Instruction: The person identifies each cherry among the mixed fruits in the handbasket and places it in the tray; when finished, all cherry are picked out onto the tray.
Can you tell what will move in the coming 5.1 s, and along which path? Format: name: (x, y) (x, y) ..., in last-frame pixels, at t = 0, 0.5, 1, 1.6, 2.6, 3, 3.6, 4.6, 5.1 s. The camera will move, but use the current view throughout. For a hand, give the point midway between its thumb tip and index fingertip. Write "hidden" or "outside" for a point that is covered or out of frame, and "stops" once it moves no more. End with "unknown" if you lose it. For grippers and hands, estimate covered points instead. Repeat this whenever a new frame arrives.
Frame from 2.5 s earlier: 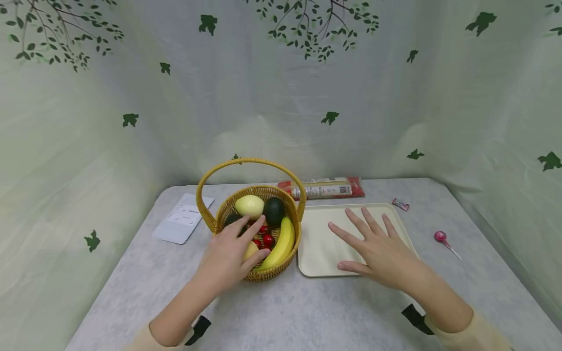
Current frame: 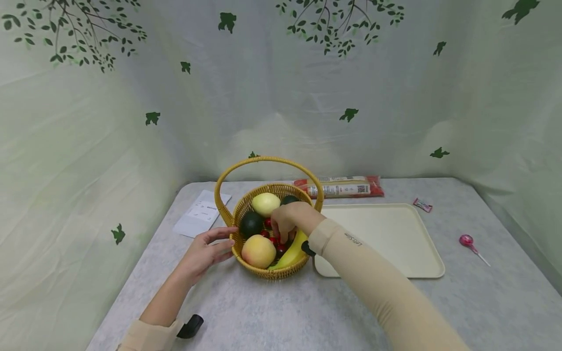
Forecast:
red cherry: (283, 239) (280, 237) (280, 230) (300, 232) (342, 223) (330, 221) (325, 219) stops
right hand: (273, 241) (270, 237) (271, 233) (291, 235) (332, 224) (320, 220) (315, 218) (314, 218) (316, 214)

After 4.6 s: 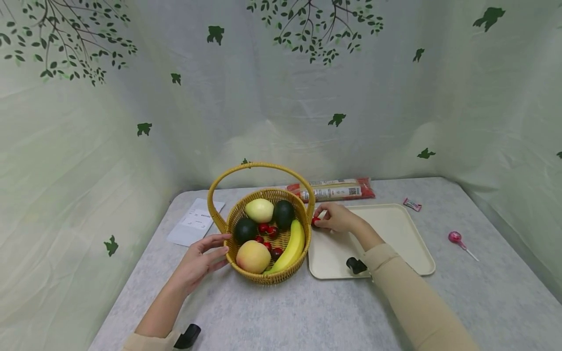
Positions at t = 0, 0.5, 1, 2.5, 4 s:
right hand: (307, 221) (309, 217) (310, 217) (258, 227) (256, 236)

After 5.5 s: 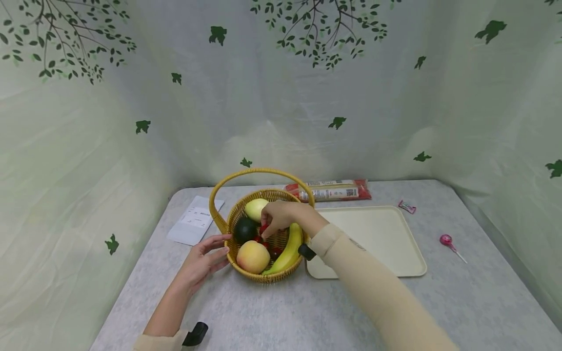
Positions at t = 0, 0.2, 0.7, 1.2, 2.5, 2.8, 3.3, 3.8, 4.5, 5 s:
red cherry: (265, 228) (265, 226) (276, 224) (294, 225) (333, 222) (333, 221) (328, 221) stops
right hand: (256, 233) (255, 231) (264, 230) (282, 231) (321, 225) (321, 223) (317, 223) (316, 223) (316, 224) (316, 219)

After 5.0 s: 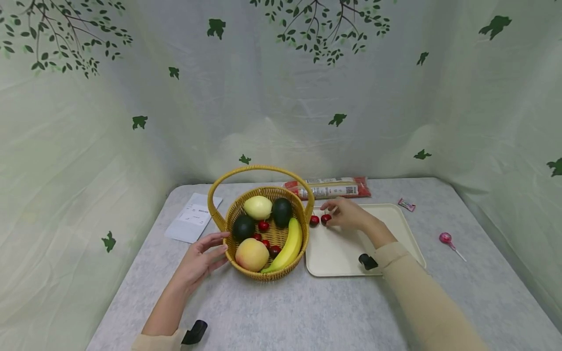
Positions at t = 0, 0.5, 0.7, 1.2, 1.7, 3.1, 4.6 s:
right hand: (315, 217) (311, 207) (295, 219) (261, 233) (251, 227) (257, 239) (260, 239)

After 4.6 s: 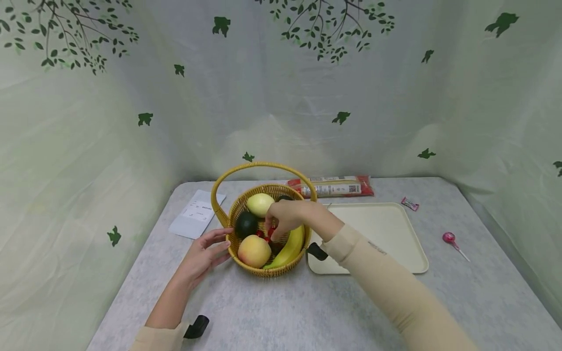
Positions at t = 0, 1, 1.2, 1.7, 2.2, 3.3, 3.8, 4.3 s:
red cherry: (272, 232) (292, 231) (300, 226) (321, 216) (342, 210) (345, 216) stops
right hand: (262, 236) (280, 234) (289, 230) (309, 220) (333, 211) stops

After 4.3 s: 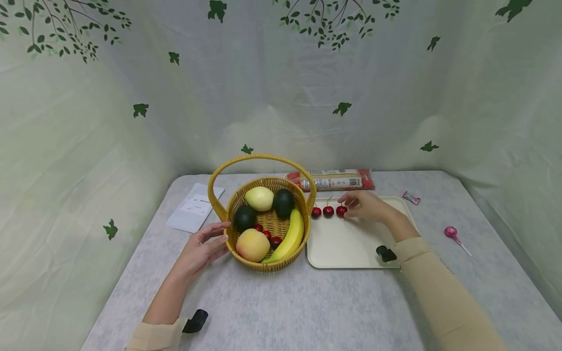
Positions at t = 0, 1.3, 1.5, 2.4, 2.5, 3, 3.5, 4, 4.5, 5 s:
red cherry: (259, 227) (259, 227) (259, 227) (259, 227) (259, 227) (259, 226) (259, 225) (261, 225) (263, 223) (269, 217)
right hand: (333, 208) (281, 229) (271, 229) (247, 223) (247, 225) (247, 231) (249, 232) (253, 229) (255, 227) (258, 221)

